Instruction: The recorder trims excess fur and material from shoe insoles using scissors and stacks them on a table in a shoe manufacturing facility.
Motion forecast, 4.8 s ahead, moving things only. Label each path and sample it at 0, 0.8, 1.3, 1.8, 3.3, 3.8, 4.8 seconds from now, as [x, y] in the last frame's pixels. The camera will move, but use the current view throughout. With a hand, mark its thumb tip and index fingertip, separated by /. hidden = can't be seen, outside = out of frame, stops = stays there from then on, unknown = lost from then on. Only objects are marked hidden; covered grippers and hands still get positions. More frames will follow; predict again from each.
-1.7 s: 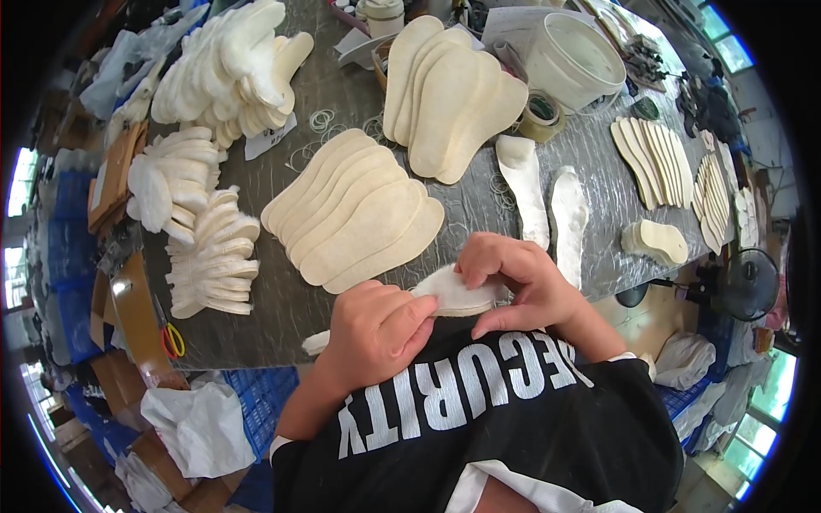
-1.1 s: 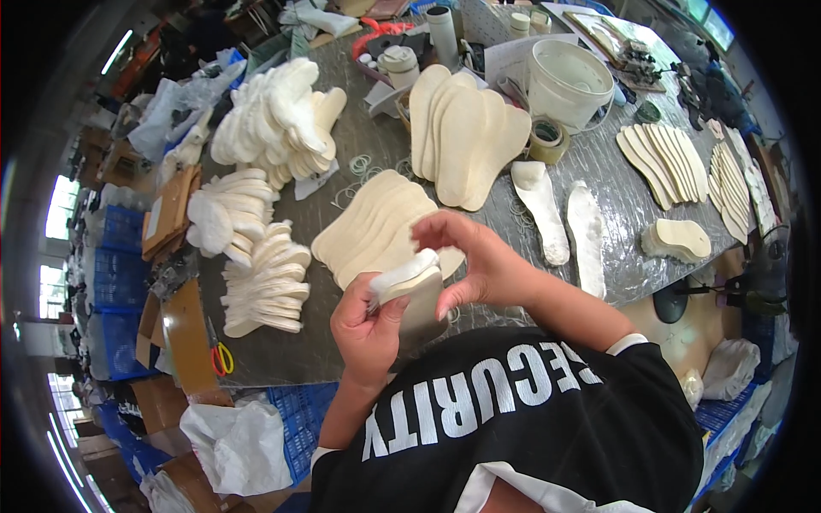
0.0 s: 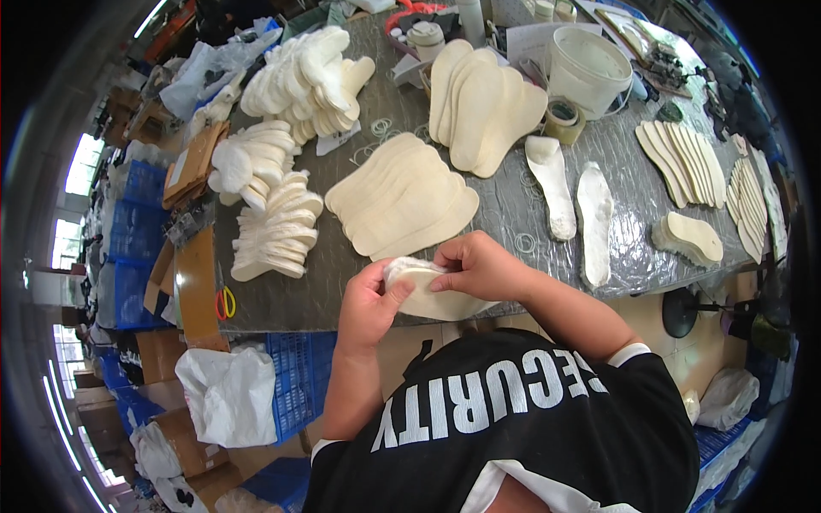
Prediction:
cream fur-lined insole: [436, 292] [423, 253] [405, 260] [445, 281] [517, 351] [509, 353] [511, 355]
red and yellow handled scissors: [223, 295] [223, 295] [223, 295] [214, 313] [456, 382] [451, 379] [449, 375]
left hand: [409, 277]/[409, 274] [389, 290]/[387, 282] [228, 304]/[222, 307] [231, 309]/[230, 311] [450, 405]/[445, 393] [447, 400]/[447, 384] [443, 397]/[442, 388]
right hand: [435, 299]/[440, 278] [409, 280]/[399, 261] [387, 268]/[399, 249] [425, 277]/[436, 264] [498, 353]/[510, 330] [486, 356]/[500, 332] [482, 355]/[498, 331]

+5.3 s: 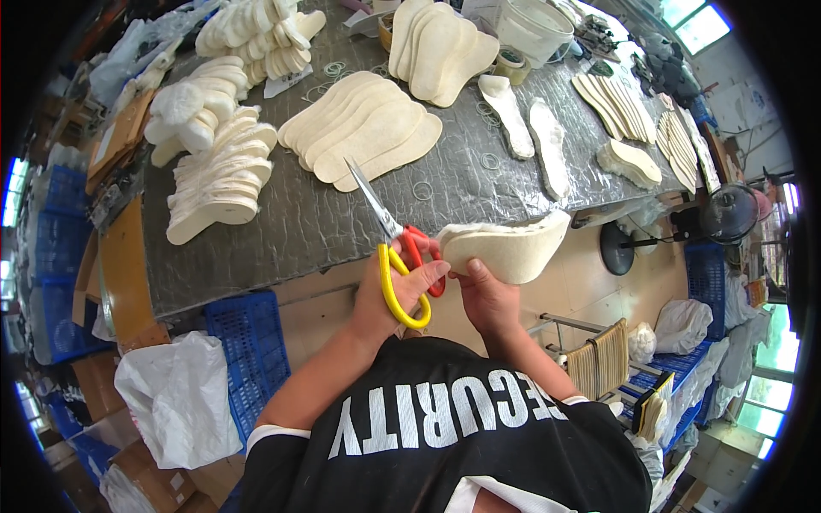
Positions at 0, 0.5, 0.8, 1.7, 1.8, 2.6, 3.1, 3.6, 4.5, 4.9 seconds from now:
cream fur-lined insole: [508, 248] [429, 258] [428, 262] [472, 271] [480, 269] [425, 290] [453, 276] [448, 287] [448, 284] [451, 281]
red and yellow handled scissors: [396, 241] [381, 224] [361, 232] [405, 271] [418, 278] [402, 244] [389, 300] [393, 311] [387, 305] [383, 308]
left hand: [442, 265]/[433, 257] [418, 259]/[400, 244] [405, 236]/[397, 239] [412, 282]/[398, 258] [420, 288]/[406, 263] [421, 273]/[413, 251] [388, 328]/[373, 290] [389, 338]/[375, 314] [388, 340]/[379, 321] [377, 341]/[363, 320]
right hand: [475, 260]/[480, 230] [455, 329]/[461, 296] [442, 286]/[440, 257] [498, 279]/[497, 260] [494, 272]/[497, 256] [428, 307]/[419, 277] [454, 279]/[449, 265] [442, 290]/[437, 277] [443, 285]/[437, 274] [447, 276]/[441, 263]

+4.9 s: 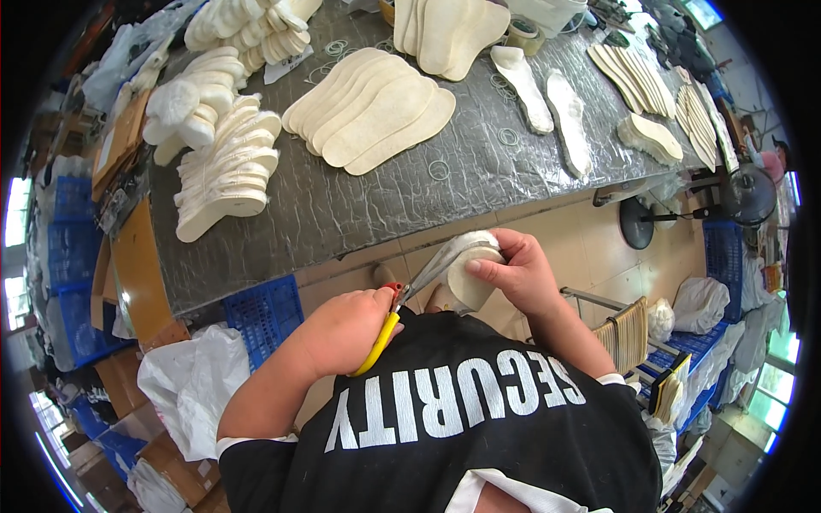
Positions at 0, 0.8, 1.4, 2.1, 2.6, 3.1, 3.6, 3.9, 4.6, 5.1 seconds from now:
cream fur-lined insole: [472, 269] [453, 293] [456, 293] [437, 304] [439, 308] [442, 314] [445, 319] [449, 323] stops
red and yellow handled scissors: [403, 298] [405, 303] [404, 310] [384, 321] [380, 317] [378, 338] [378, 330] [379, 337] [378, 337] [372, 341]
left hand: [397, 332]/[383, 311] [389, 331]/[382, 311] [381, 330]/[379, 320] [373, 344]/[364, 333] [366, 343]/[359, 327] [369, 362]/[367, 349] [366, 355]/[357, 339] [360, 355]/[356, 349] [362, 360]/[356, 346] [354, 355]/[347, 350]
right hand: [468, 265]/[461, 250] [444, 293]/[435, 279] [447, 291]/[438, 282] [428, 301]/[426, 294] [425, 297]/[428, 295] [440, 306]/[438, 297] [444, 309]/[444, 301] [447, 317]/[447, 305] [454, 324]/[458, 312] [453, 326]/[453, 311]

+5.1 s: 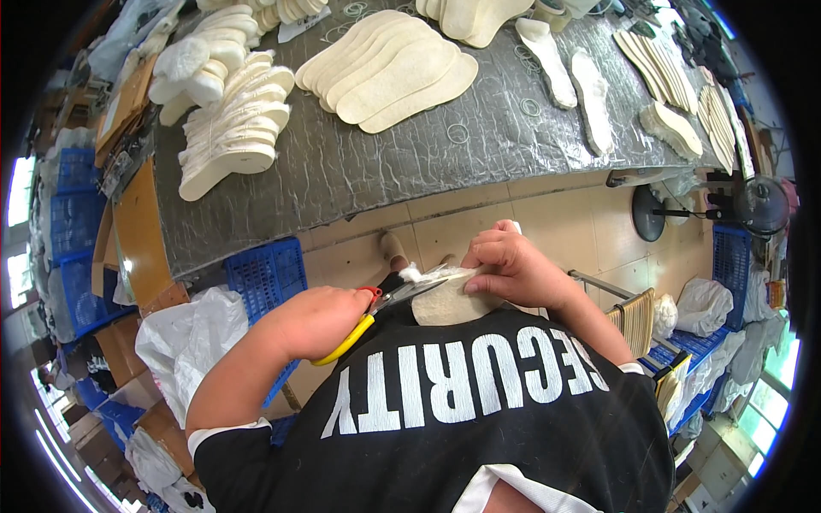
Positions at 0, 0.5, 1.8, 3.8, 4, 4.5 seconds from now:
cream fur-lined insole: [464, 291] [463, 290] [464, 285] [573, 231] [571, 227] [593, 236]
red and yellow handled scissors: [378, 305] [377, 308] [369, 300] [503, 266] [515, 259] [472, 270]
left hand: [359, 319]/[352, 314] [354, 322]/[350, 317] [371, 327]/[373, 307] [510, 292]/[494, 275] [513, 282]/[500, 264] [462, 294]/[439, 282]
right hand: [466, 294]/[468, 279] [464, 300]/[463, 282] [465, 299]/[476, 257] [567, 235]/[569, 220] [563, 230]/[560, 214] [575, 233]/[583, 216]

